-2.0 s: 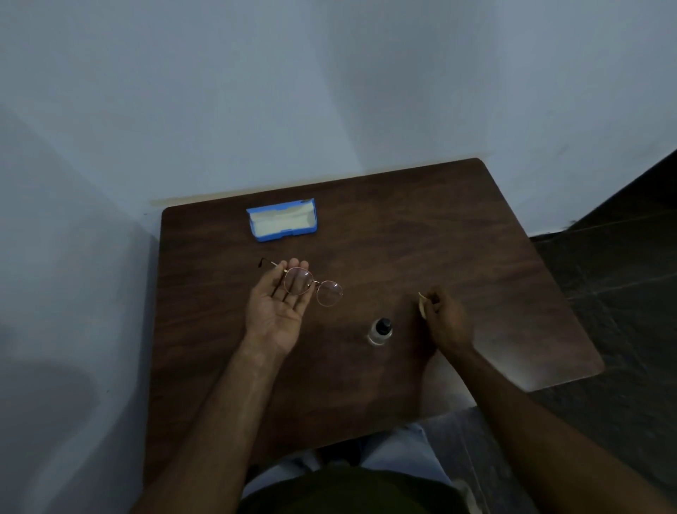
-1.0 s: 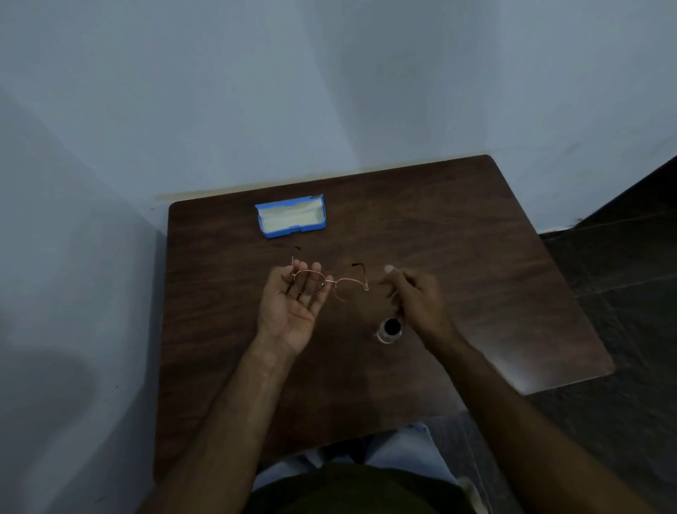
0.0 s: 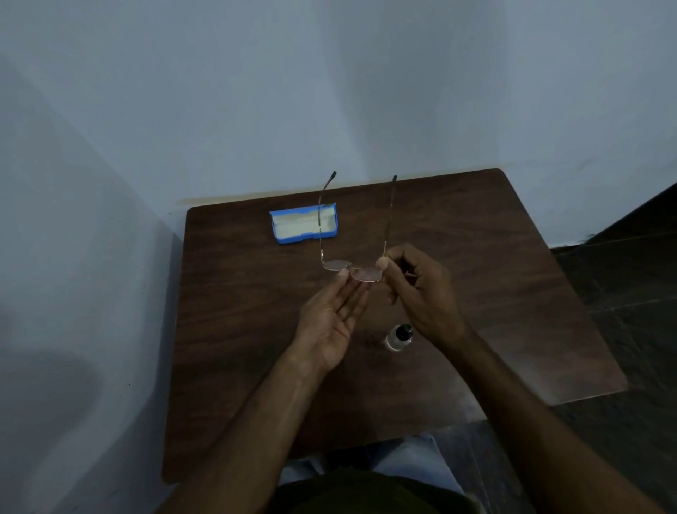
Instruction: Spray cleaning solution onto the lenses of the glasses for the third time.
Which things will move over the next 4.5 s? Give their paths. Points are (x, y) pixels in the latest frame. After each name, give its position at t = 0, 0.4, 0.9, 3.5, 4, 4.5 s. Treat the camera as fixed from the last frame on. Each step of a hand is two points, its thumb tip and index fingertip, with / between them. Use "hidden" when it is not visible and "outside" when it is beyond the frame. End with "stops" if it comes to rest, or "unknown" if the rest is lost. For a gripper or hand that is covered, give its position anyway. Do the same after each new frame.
round metal-framed glasses: (352, 269) (342, 270) (348, 276) (310, 203) stops
small clear spray bottle with black nozzle: (399, 338) (399, 338) (401, 338) hidden hidden (395, 236)
left hand: (351, 275)/(359, 272) (343, 273)/(347, 271) (345, 277)/(349, 276) (301, 200)/(312, 205) (298, 197)/(309, 200) (296, 198)/(307, 201)
right hand: (383, 260)/(383, 269) (416, 290)/(399, 270) (397, 351)/(400, 325) unknown

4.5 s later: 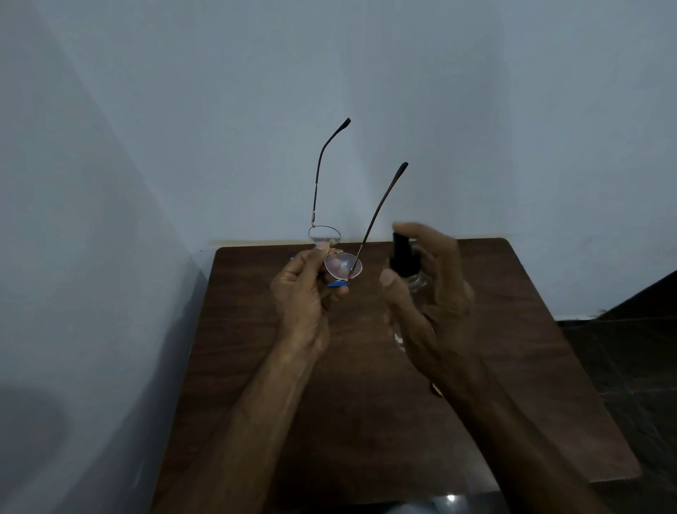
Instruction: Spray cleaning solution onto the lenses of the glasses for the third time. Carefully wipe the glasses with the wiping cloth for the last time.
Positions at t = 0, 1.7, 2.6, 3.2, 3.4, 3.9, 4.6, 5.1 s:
round metal-framed glasses: (334, 249) (302, 268) (297, 271) (301, 269) (309, 273) (329, 288) (345, 292) (342, 285)
small clear spray bottle with black nozzle: (405, 284) (345, 209) (347, 237) (356, 288) (382, 320) (413, 364) (409, 369) (409, 369)
yellow wiping cloth: (436, 390) (436, 390) (436, 390) (436, 390) (436, 390) (436, 390) (442, 352) (454, 316)
left hand: (325, 248)/(334, 251) (299, 269)/(300, 268) (299, 269)/(298, 270) (302, 268)/(304, 268) (301, 271)/(312, 273) (324, 291)/(330, 294) (340, 294)/(345, 296) (339, 286)/(343, 289)
right hand: (387, 266)/(402, 227) (344, 180)/(335, 154) (342, 204)/(335, 183) (358, 260)/(354, 237) (381, 303)/(378, 284) (410, 357)/(412, 347) (435, 359)/(443, 370) (456, 331)/(454, 330)

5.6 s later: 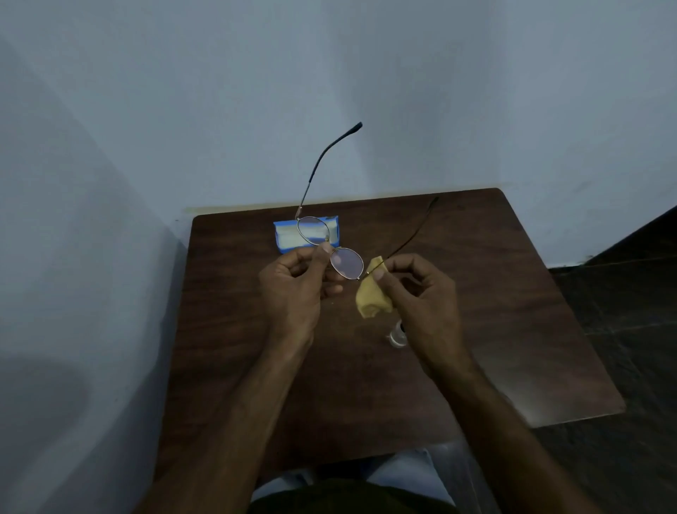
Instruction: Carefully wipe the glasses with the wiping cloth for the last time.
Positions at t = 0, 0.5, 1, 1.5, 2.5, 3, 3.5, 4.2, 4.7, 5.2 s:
round metal-framed glasses: (330, 247) (323, 247) (321, 246) (315, 248) (317, 244) (316, 250) (314, 257) (310, 264) stops
yellow wiping cloth: (372, 293) (353, 298) (350, 298) (377, 257) (342, 274) (359, 248) (386, 215) (347, 202) (261, 236) (269, 215)
left hand: (323, 247)/(328, 255) (319, 249)/(325, 253) (316, 250)/(320, 254) (310, 251)/(315, 258) (313, 247)/(319, 251) (310, 251)/(315, 258) (309, 259)/(314, 265) (307, 266)/(309, 273) (313, 270)/(308, 268) (317, 271)/(314, 271)
right hand: (378, 276)/(379, 272) (358, 303)/(368, 267) (367, 273)/(373, 260) (406, 236)/(411, 224) (363, 264)/(365, 257) (388, 244)/(391, 235) (408, 209)/(409, 203) (399, 198)/(390, 193) (314, 263)/(305, 231) (302, 243)/(305, 230)

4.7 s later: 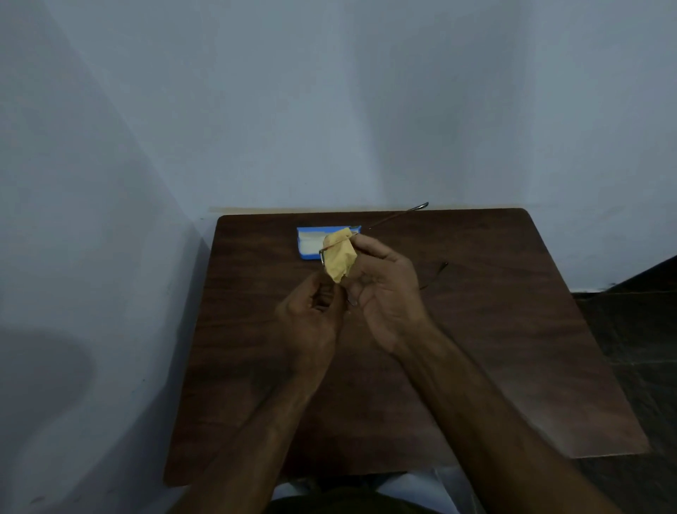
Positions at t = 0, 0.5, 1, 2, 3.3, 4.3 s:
round metal-framed glasses: (340, 280) (340, 275) (344, 279) (339, 279) (362, 282) (363, 283)
yellow wiping cloth: (338, 255) (344, 241) (413, 200) (340, 246) (370, 268) (364, 269)
left hand: (341, 280)/(335, 276) (345, 281)/(342, 281) (343, 282)/(342, 289) (347, 298)/(343, 296) (370, 292)/(368, 295) (369, 298)/(367, 295)
right hand: (344, 273)/(338, 241) (335, 253)/(338, 240) (404, 208)/(401, 200) (334, 253)/(335, 254) (374, 273)/(376, 265) (362, 275)/(369, 268)

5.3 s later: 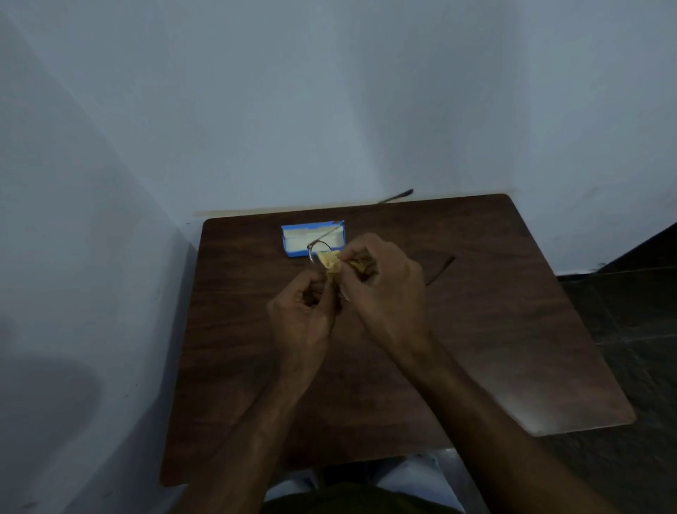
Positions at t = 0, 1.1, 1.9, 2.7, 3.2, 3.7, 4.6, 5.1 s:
round metal-framed glasses: (335, 270) (329, 265) (320, 265) (341, 265) (350, 265) (353, 258) (339, 257) (330, 265)
yellow wiping cloth: (334, 263) (344, 268) (332, 277) (368, 266) (361, 261) (364, 263) (370, 266) (450, 317)
left hand: (336, 277)/(334, 280) (326, 268)/(328, 272) (314, 264)/(323, 276) (297, 247)/(310, 250) (320, 258)/(330, 261) (316, 252)/(328, 253) (301, 253)/(311, 251) (292, 263)/(303, 264)
right hand: (342, 265)/(348, 259) (339, 262)/(349, 243) (337, 274)/(339, 270) (357, 269)/(362, 261) (348, 264)/(346, 253) (341, 284)/(341, 275) (376, 263)/(375, 256) (458, 313)/(463, 308)

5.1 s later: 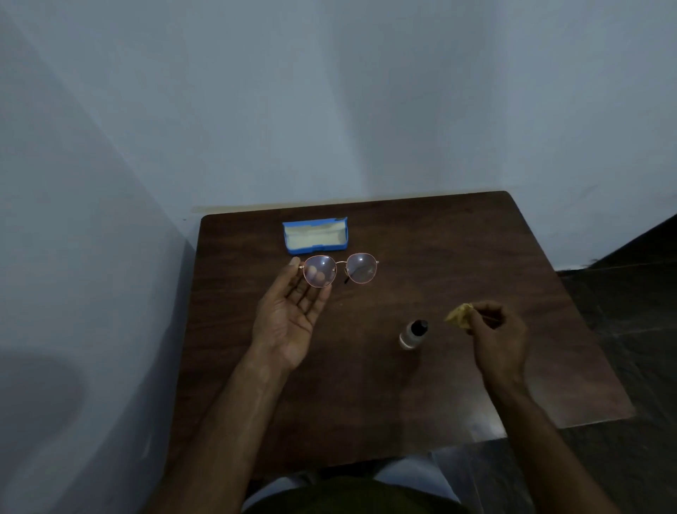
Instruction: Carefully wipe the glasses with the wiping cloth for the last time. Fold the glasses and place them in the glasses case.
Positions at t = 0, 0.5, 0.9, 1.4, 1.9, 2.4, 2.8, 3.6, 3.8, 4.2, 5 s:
round metal-framed glasses: (341, 265) (362, 279) (381, 291) (398, 270) (387, 269) (382, 261) (383, 245) (354, 272) (344, 277) (331, 257) (314, 231)
yellow wiping cloth: (460, 316) (452, 347) (453, 352) (453, 352) (453, 352) (453, 352) (453, 352) (453, 352) (453, 352) hidden hidden
left hand: (302, 263)/(313, 263) (325, 275)/(335, 277) (341, 278)/(353, 283) (349, 261)/(356, 254) (337, 250)/(324, 239) (332, 245)/(327, 231) (335, 245)/(348, 230) (321, 274)/(327, 266) (313, 275)/(320, 274) (303, 261)/(304, 257) (290, 235)/(289, 230)
right hand: (466, 312)/(472, 307) (458, 343)/(461, 344) (461, 298)/(457, 298) (452, 257)/(453, 247) (441, 273)/(440, 256) (433, 262)/(417, 252) (439, 240)/(448, 221) (391, 268)/(384, 262) (374, 272)/(374, 271) (356, 253)/(356, 252) (337, 224)/(336, 225)

